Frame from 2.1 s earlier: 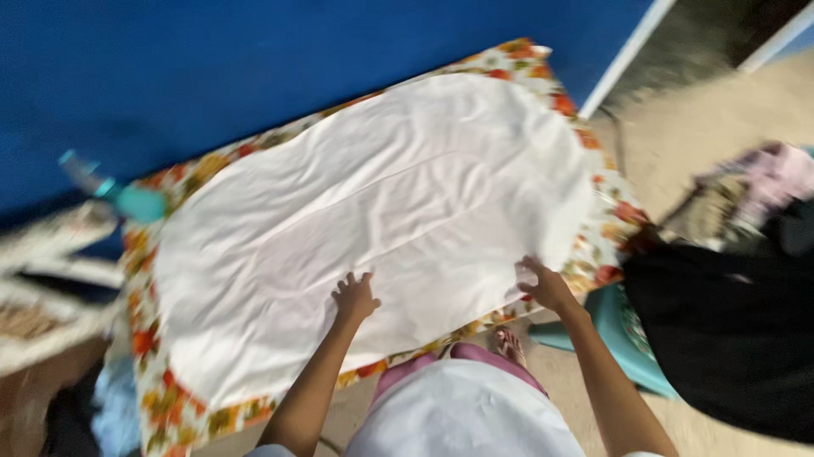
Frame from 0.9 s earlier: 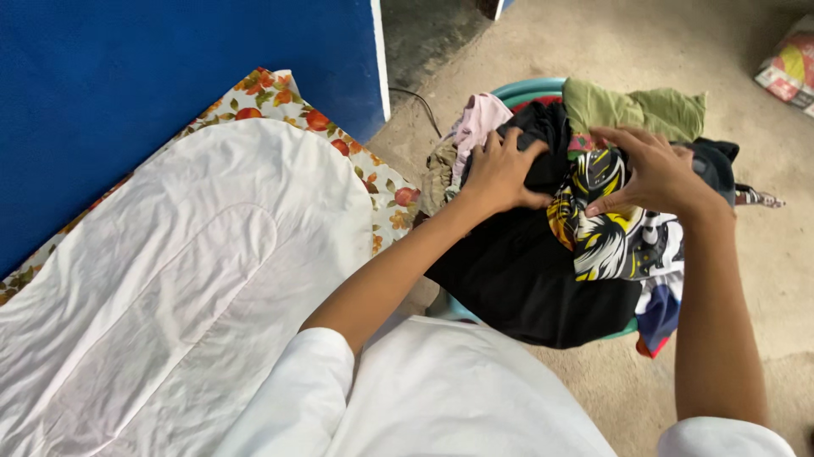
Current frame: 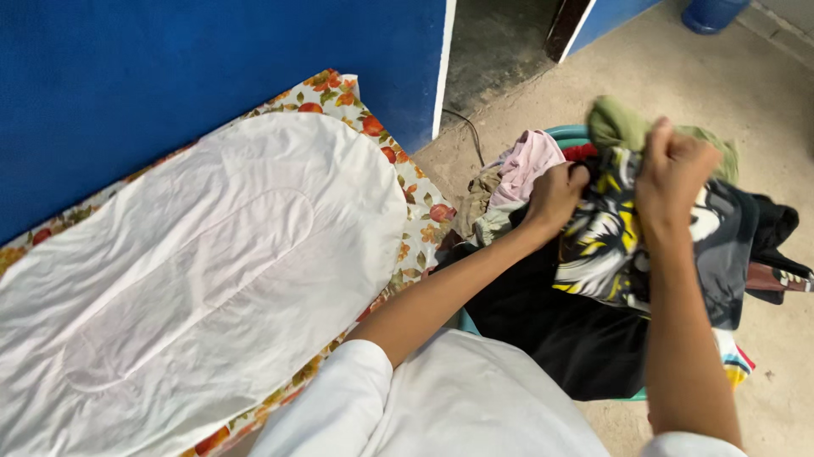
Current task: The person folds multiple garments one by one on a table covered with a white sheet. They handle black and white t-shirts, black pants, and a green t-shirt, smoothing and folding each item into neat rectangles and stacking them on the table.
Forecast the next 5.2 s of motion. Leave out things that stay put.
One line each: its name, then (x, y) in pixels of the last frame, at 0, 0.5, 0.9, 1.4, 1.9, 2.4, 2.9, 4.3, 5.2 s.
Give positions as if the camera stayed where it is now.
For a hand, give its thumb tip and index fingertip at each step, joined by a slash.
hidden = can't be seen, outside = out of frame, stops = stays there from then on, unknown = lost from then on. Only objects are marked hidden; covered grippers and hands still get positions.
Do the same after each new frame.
bundle of mixed clothes: (636, 248) (516, 188) (350, 218) (341, 246) (363, 244) (364, 243) (359, 243) (371, 224) (371, 224)
black T-shirt with grey lettering: hidden hidden hidden hidden hidden (318, 260) (306, 257) (186, 282) (56, 309)
left hand: (579, 173)/(571, 186) (415, 105)/(435, 130) (288, 162)/(301, 183) (351, 226)/(329, 208) (404, 250)/(389, 212) (357, 266)/(338, 233) (342, 269)/(323, 245) (123, 264)/(101, 247) (19, 290)/(15, 263)
right hand: (663, 121)/(649, 171) (478, 33)/(486, 93) (311, 139)/(326, 161) (387, 207)/(396, 201) (357, 186)/(355, 179) (353, 218)/(340, 202) (326, 232)/(315, 217) (148, 265)/(155, 245) (41, 269)/(44, 245)

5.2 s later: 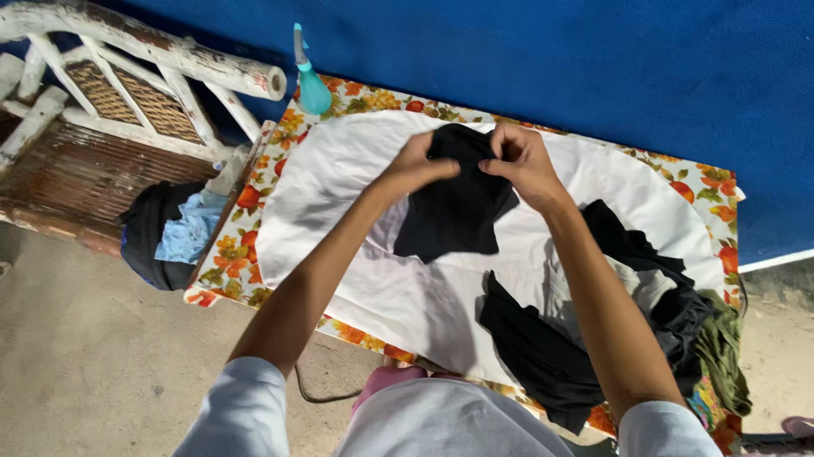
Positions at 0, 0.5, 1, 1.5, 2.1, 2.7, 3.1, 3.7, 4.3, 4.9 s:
black T-shirt with grey lettering: (455, 197) (443, 196) (439, 176) (425, 101) (420, 196) (415, 218) (434, 239) (431, 246) (441, 208) (436, 155)
left hand: (460, 168)/(467, 145) (378, 165)/(372, 143) (344, 147)/(340, 124) (299, 61)/(308, 42) (413, 173)/(408, 156) (327, 187)/(340, 179) (363, 204)/(376, 210) (356, 227)/(363, 225) (327, 166)/(327, 166) (305, 81)/(307, 87)
right hand: (481, 166)/(504, 157) (491, 178)/(509, 163) (521, 169)/(534, 139) (568, 101)/(560, 73) (431, 142)/(439, 128) (516, 182)/(527, 184) (500, 230)/(518, 224) (514, 241)/(532, 229) (562, 180)/(554, 172) (592, 150)/(588, 135)

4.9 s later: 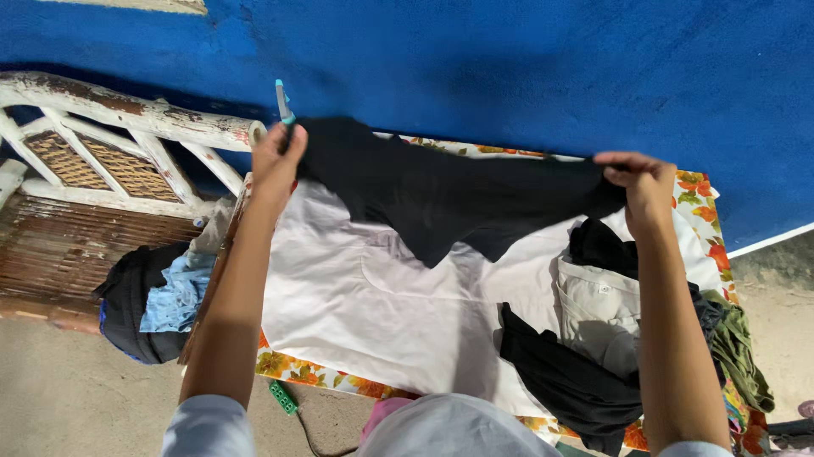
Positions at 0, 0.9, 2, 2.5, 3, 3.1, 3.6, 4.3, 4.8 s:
black T-shirt with grey lettering: (452, 197) (451, 179) (442, 264) (433, 253) (437, 261) (439, 263) (435, 257) (438, 126) (439, 259)
left hand: (305, 137)/(306, 141) (316, 149)/(311, 135) (354, 219)/(348, 213) (351, 304)/(355, 261) (347, 301)/(325, 301) (371, 302)/(355, 311) (379, 265)/(371, 262) (397, 131)/(375, 96) (403, 292)/(404, 275)
right hand: (608, 176)/(601, 161) (603, 165)/(610, 149) (535, 241)/(542, 238) (483, 243)/(488, 221) (396, 249)/(403, 221) (398, 251)/(404, 224) (410, 223)/(411, 217) (478, 118)/(484, 90) (477, 289)/(475, 281)

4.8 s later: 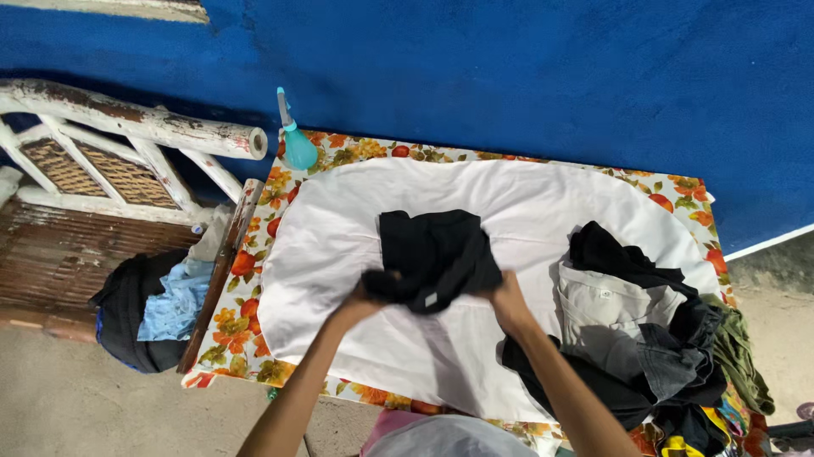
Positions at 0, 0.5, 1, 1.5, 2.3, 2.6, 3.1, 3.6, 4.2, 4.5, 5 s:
bundle of mixed clothes: (642, 336) (642, 336) (642, 336) (642, 336) (642, 336) (642, 336) (642, 336) (642, 336) (661, 334) (658, 328) (667, 334)
black T-shirt with grey lettering: (432, 260) (431, 276) (425, 275) (419, 263) (357, 185) (356, 177) (362, 169) stops
plain black long-sleeved top: (579, 387) (579, 387) (579, 387) (579, 387) (579, 387) (579, 387) (579, 387) (579, 387) (626, 362) (599, 322) (543, 288)
off-white buttoned garment: (610, 312) (610, 312) (610, 312) (610, 312) (610, 312) (610, 312) (610, 312) (610, 312) (610, 312) (610, 312) (590, 304)
left hand: (398, 294)/(399, 277) (398, 315)/(398, 289) (395, 269)/(382, 270) (392, 273)/(375, 258) (340, 221)/(338, 195) (374, 236)/(368, 206) (512, 259)/(516, 230) (612, 326)/(615, 299) (592, 300)/(593, 296) (571, 247)/(576, 240) (497, 185)/(500, 191)
right hand: (471, 289)/(469, 281) (468, 322)/(468, 305) (456, 280)/(469, 275) (440, 273)/(451, 270) (386, 240)/(397, 217) (402, 253)/(406, 233) (541, 265)/(541, 247) (640, 318)/(648, 299) (646, 352)/(646, 316) (684, 321)/(673, 312) (604, 289)/(608, 266)

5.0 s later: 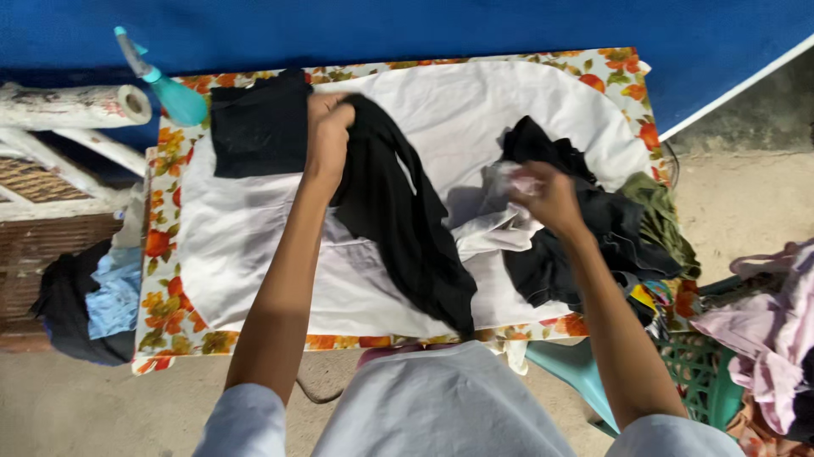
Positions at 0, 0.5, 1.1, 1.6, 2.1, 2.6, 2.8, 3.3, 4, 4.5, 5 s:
plain black long-sleeved top: (397, 209) (308, 153) (283, 202) (289, 203) (267, 211) (281, 197) (295, 180) (343, 133) (342, 191) (339, 179) (353, 197)
off-white buttoned garment: (499, 218) (480, 214) stops
left hand: (350, 112)/(355, 119) (193, 123)/(186, 111) (334, 242)/(336, 219) (235, 198)/(238, 181) (301, 183)/(278, 145) (241, 172)/(226, 166) (248, 176)/(224, 156) (241, 134)/(227, 111) (226, 197)/(219, 185) (233, 172)/(229, 171) (270, 177)/(256, 173)
right hand: (512, 200)/(514, 177) (420, 129)/(427, 105) (336, 235)/(332, 218) (370, 171)/(377, 182) (304, 145)/(320, 162) (382, 172)/(393, 161) (412, 116)/(415, 114) (509, 45)/(507, 33) (441, 149)/(442, 130) (432, 120)/(438, 117) (397, 140)/(407, 144)

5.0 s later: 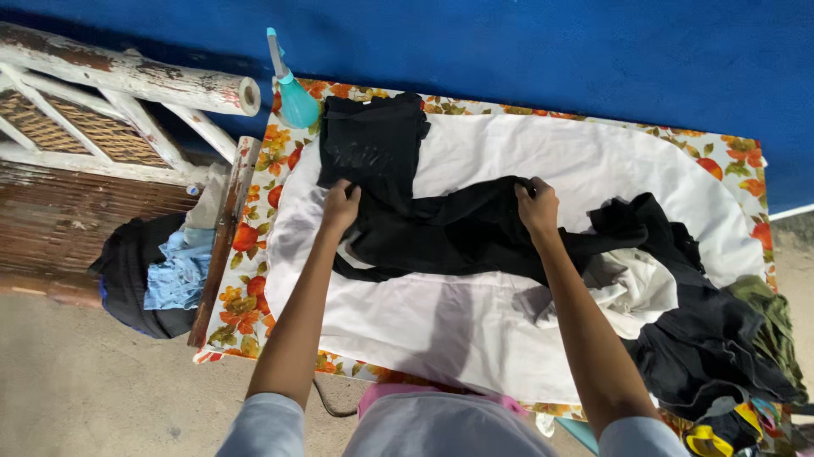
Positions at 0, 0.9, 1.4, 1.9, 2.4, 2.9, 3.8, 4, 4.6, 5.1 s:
plain black long-sleeved top: (452, 235) (419, 219) (456, 236) (456, 234) (546, 103) (460, 221) (449, 236) (443, 241) (471, 197) (464, 191)
left hand: (364, 193)/(350, 184) (388, 137)/(364, 154) (365, 260)/(349, 222) (373, 224)/(368, 207) (423, 51)/(409, 20) (328, 235)/(322, 195) (348, 219)/(327, 216) (327, 194)/(311, 190) (274, 134)/(273, 96) (270, 160)/(266, 147)
right hand: (514, 186)/(521, 191) (479, 265)/(507, 248) (559, 232)/(570, 222) (549, 253)/(562, 243) (692, 169)/(707, 154) (597, 318)/(605, 286) (557, 251)/(584, 243) (562, 246)/(583, 225) (711, 186)/(719, 169) (661, 222)/(677, 188)

